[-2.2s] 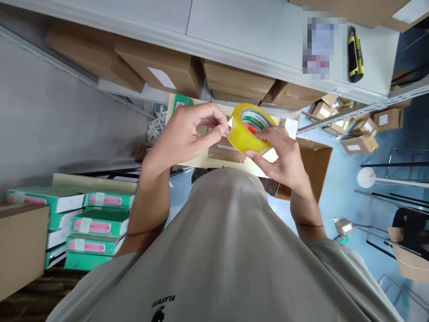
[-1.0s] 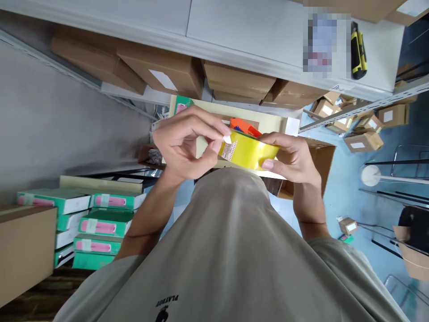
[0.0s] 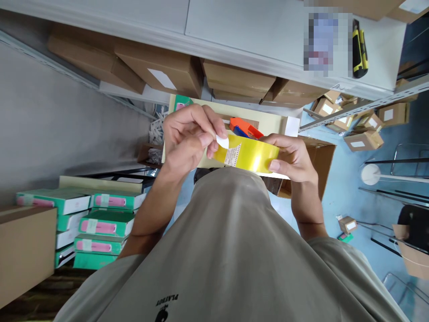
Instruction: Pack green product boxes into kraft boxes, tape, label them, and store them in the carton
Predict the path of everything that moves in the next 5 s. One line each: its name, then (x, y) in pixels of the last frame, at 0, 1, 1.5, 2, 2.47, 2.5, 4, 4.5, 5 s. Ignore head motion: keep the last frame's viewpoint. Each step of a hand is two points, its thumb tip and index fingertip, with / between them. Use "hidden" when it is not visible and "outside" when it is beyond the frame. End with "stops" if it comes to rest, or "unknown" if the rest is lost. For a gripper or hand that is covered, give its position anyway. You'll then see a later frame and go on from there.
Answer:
yellow tape roll: (247, 154) (251, 138) (247, 143) (248, 137) (232, 127) (231, 125) (200, 118) (231, 107) (234, 89)
small white paper tab: (229, 150) hidden hidden hidden hidden hidden (172, 108) (229, 124) (233, 117)
left hand: (214, 134)/(212, 140) (231, 142)/(238, 141) (231, 145)/(232, 145) (229, 138)/(233, 144) (211, 130)/(210, 130) (209, 128)/(208, 129) (181, 121)/(189, 101) (227, 140)/(220, 119) (243, 131)/(235, 112)
right hand: (267, 170)/(255, 158) (245, 165)/(246, 147) (241, 165)/(240, 150) (244, 165)/(243, 147) (225, 157)/(229, 137) (223, 156)/(227, 137) (193, 145)/(198, 126) (244, 118)/(235, 95) (240, 111)/(245, 53)

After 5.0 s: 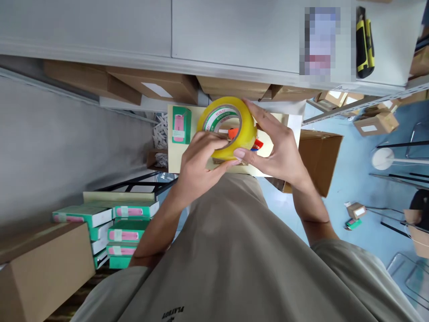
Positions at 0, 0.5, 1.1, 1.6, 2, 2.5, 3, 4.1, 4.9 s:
yellow tape roll: (227, 128) (209, 128) (189, 123) (183, 122) (180, 116) (188, 112) (193, 114) (196, 116) (201, 118)
small white paper tab: (228, 157) (231, 152) (212, 155) (212, 152) (211, 149) (211, 144) hidden (216, 150) (222, 145)
left hand: (240, 162)/(230, 146) (229, 159)/(217, 147) (207, 150)/(204, 143) (203, 147)/(201, 142) (203, 144)/(198, 139) (209, 140)/(201, 136) (214, 141)/(210, 137) (214, 144)/(206, 140) (221, 145)/(207, 140)
right hand: (234, 151)/(234, 100) (221, 155)/(229, 126) (217, 152)/(208, 144) (205, 151)/(204, 140) (213, 141)/(206, 139) (213, 144)/(209, 136) (231, 144)/(219, 141) (215, 142)/(222, 142) (228, 145)/(228, 149)

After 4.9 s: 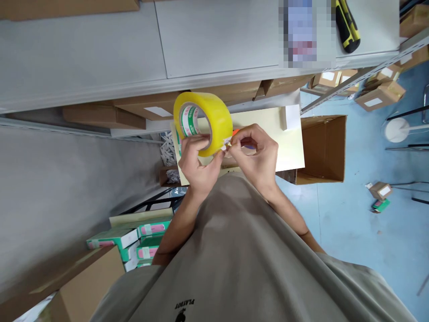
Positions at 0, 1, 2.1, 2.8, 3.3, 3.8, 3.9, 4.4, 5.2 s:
yellow tape roll: (202, 123) (200, 127) (208, 121) (204, 124) (197, 128) (185, 134) (187, 135) (190, 133) (201, 126)
small white paper tab: (227, 144) hidden (242, 143) (254, 125) hidden hidden hidden hidden hidden
left hand: (225, 145)/(212, 143) (224, 148)/(216, 145) (228, 146)/(206, 138) (220, 145)/(202, 138) (212, 145)/(195, 140) (207, 153)/(189, 147) (209, 156)/(191, 149) (221, 163)/(199, 157) (226, 157)/(203, 148)
right hand: (232, 142)/(233, 146) (234, 148)/(228, 150) (251, 140)/(250, 148) (262, 128)/(258, 129) (221, 152)/(220, 148) (216, 156)/(218, 160) (220, 156)/(221, 160) (209, 166)/(201, 162) (220, 159)/(214, 158)

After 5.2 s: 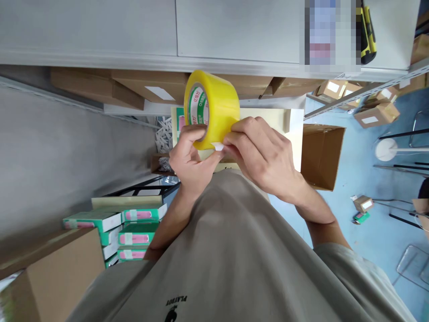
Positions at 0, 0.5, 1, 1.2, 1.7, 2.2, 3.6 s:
yellow tape roll: (212, 109) (224, 110) (221, 108) (222, 109) (234, 134) (243, 153) (255, 158)
left hand: (231, 147)/(209, 134) (234, 144)/(217, 121) (234, 140)/(219, 120) (226, 136)/(218, 109) (237, 156)/(227, 111) (234, 156)/(230, 153) (209, 142)/(209, 143)
right hand: (228, 146)/(221, 145) (237, 138)/(232, 136) (236, 138)/(229, 132) (233, 140)/(226, 134) (246, 124)/(228, 112) (249, 141)/(232, 132) (257, 152)/(259, 156)

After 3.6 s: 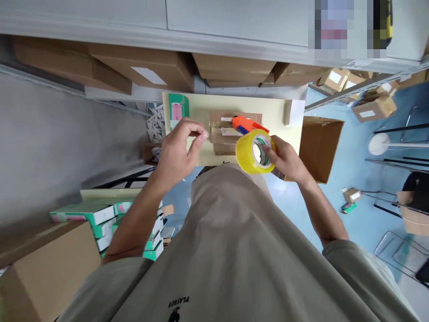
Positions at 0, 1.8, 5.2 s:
yellow tape roll: (255, 152) (236, 143) (247, 112)
orange and blue tape dispenser: (249, 126) (241, 126) (246, 136)
left hand: (208, 135)/(206, 136) (199, 164)/(193, 161) unknown
right hand: (258, 147)/(260, 150) (250, 137)/(244, 136) (246, 159)/(245, 137)

